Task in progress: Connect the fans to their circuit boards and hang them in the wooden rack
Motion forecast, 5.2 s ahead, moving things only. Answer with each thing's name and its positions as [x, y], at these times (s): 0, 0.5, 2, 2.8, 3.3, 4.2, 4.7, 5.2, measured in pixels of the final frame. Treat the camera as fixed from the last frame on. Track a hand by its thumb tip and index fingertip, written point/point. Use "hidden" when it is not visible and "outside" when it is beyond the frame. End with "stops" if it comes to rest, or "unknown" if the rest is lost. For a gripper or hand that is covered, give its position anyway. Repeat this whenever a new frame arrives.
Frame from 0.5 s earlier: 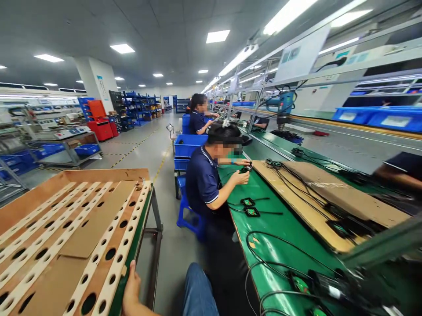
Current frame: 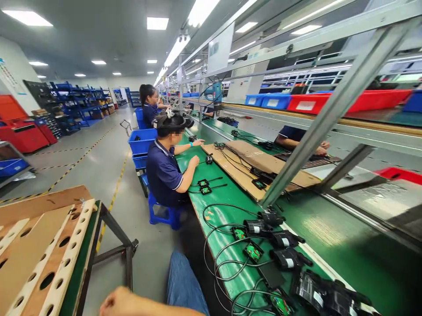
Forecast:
black cylindrical fan with cable: [255, 227] [259, 227] [228, 209] [223, 214] [219, 214] [209, 214] [206, 213] [196, 209]
black cylindrical fan with cable: [282, 239] [282, 239] hidden [236, 218] [237, 219] [217, 208] [215, 207] [207, 205]
pair of green circuit boards in black cases: [247, 244] [247, 244] [247, 244] [247, 244] [247, 244] [248, 248] [240, 242] [240, 235]
right hand: [97, 315]/outside [266, 238]/[259, 234] [238, 216]/[238, 210] [240, 208]/[236, 201] [297, 240]/[296, 236] [269, 262]/[265, 258] [250, 242]/[244, 245] [244, 232]/[242, 234]

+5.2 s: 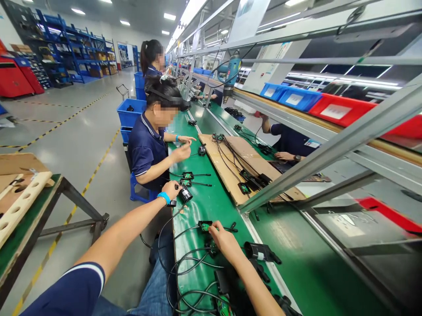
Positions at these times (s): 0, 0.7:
black cylindrical fan with cable: [172, 198] [151, 217]
black cylindrical fan with cable: [185, 196] [168, 205]
pair of green circuit boards in black cases: [208, 233] [212, 242]
left hand: [182, 187]/[179, 187] [157, 198]/[157, 200]
right hand: [212, 231]/[210, 232] [223, 250]/[216, 249]

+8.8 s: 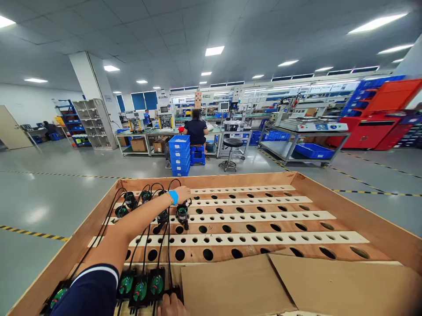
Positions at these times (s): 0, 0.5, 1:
left hand: [185, 198]/[193, 199] [170, 191]/[168, 181] [174, 197]/[175, 199]

